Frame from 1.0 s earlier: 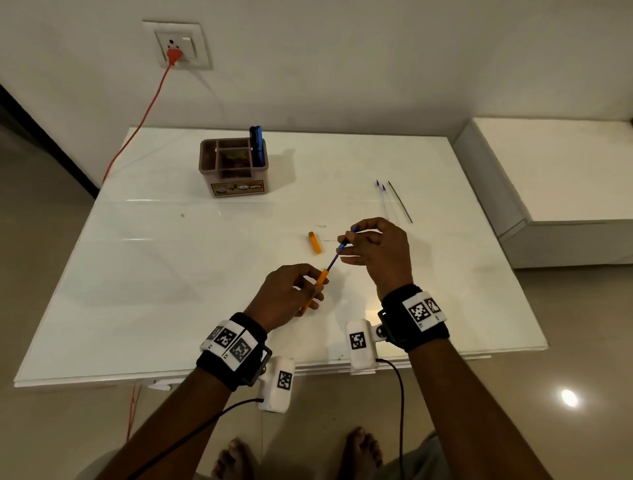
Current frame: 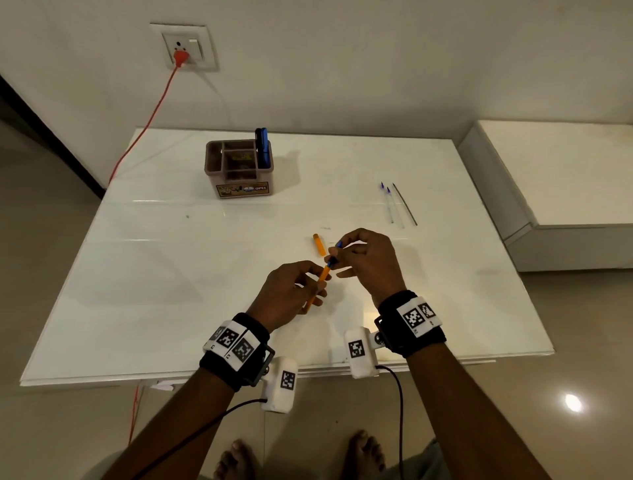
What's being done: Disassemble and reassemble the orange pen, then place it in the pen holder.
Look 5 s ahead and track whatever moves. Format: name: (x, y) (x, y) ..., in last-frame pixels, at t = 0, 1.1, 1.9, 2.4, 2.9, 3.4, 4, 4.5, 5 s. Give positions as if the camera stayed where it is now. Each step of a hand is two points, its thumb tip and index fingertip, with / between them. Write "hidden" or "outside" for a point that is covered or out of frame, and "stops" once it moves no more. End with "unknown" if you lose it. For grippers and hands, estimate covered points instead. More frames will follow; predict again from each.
orange pen barrel: (316, 288) (316, 279) (318, 277) (317, 278) (317, 276) (318, 276) (316, 279) (292, 267) (301, 277)
orange pen cap: (318, 244) (318, 244) (318, 244) (318, 244) (318, 244) (318, 244) (318, 244) (321, 248) (330, 234)
blue pen tip with black grip and refill: (333, 257) (328, 246) (330, 246) (328, 247) (327, 245) (329, 243) (323, 249) (294, 233) (308, 243)
left hand: (326, 280)/(327, 276) (320, 271)/(326, 270) (322, 269)/(329, 268) (323, 268)/(329, 268) (322, 265)/(329, 265) (322, 265)/(329, 266) (316, 273)/(323, 271) (295, 257)/(300, 259) (304, 267)/(308, 268)
right hand: (333, 250)/(340, 250) (334, 245)/(330, 243) (332, 240)/(328, 237) (329, 241)/(332, 240) (332, 233)/(328, 237) (337, 228)/(327, 235) (329, 238)/(322, 238) (306, 239)/(329, 235) (328, 235)/(331, 221)

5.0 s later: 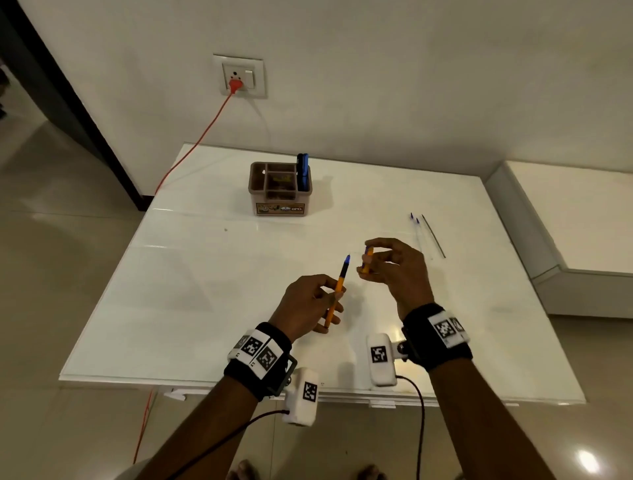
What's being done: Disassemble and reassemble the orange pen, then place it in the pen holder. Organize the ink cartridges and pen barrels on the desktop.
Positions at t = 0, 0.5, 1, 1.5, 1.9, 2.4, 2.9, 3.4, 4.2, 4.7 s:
orange pen barrel: (335, 300) (341, 310) (338, 306) (338, 295) (323, 243) (309, 169) (301, 180) (305, 177) stops
orange pen cap: (367, 260) (366, 260) (354, 270) (350, 257) (335, 205) (313, 146) (303, 164) stops
blue pen tip with black grip and refill: (345, 267) (356, 280) hidden hidden hidden hidden hidden hidden hidden hidden
left hand: (340, 290)/(343, 291) (349, 301)/(352, 301) (343, 296)/(346, 301) (342, 287)/(346, 291) (325, 266)/(320, 259) (284, 199)/(286, 183) (264, 195)/(260, 174) (269, 192)/(258, 197) (394, 245)/(391, 223) (427, 257)/(418, 234)
right hand: (365, 261)/(367, 248) (367, 254)/(377, 248) (353, 262)/(362, 262) (345, 266)/(355, 251) (329, 218)/(338, 199) (315, 141)/(313, 137) (311, 174)/(302, 159) (304, 183)/(310, 171) (420, 231)/(447, 232) (429, 245)/(438, 243)

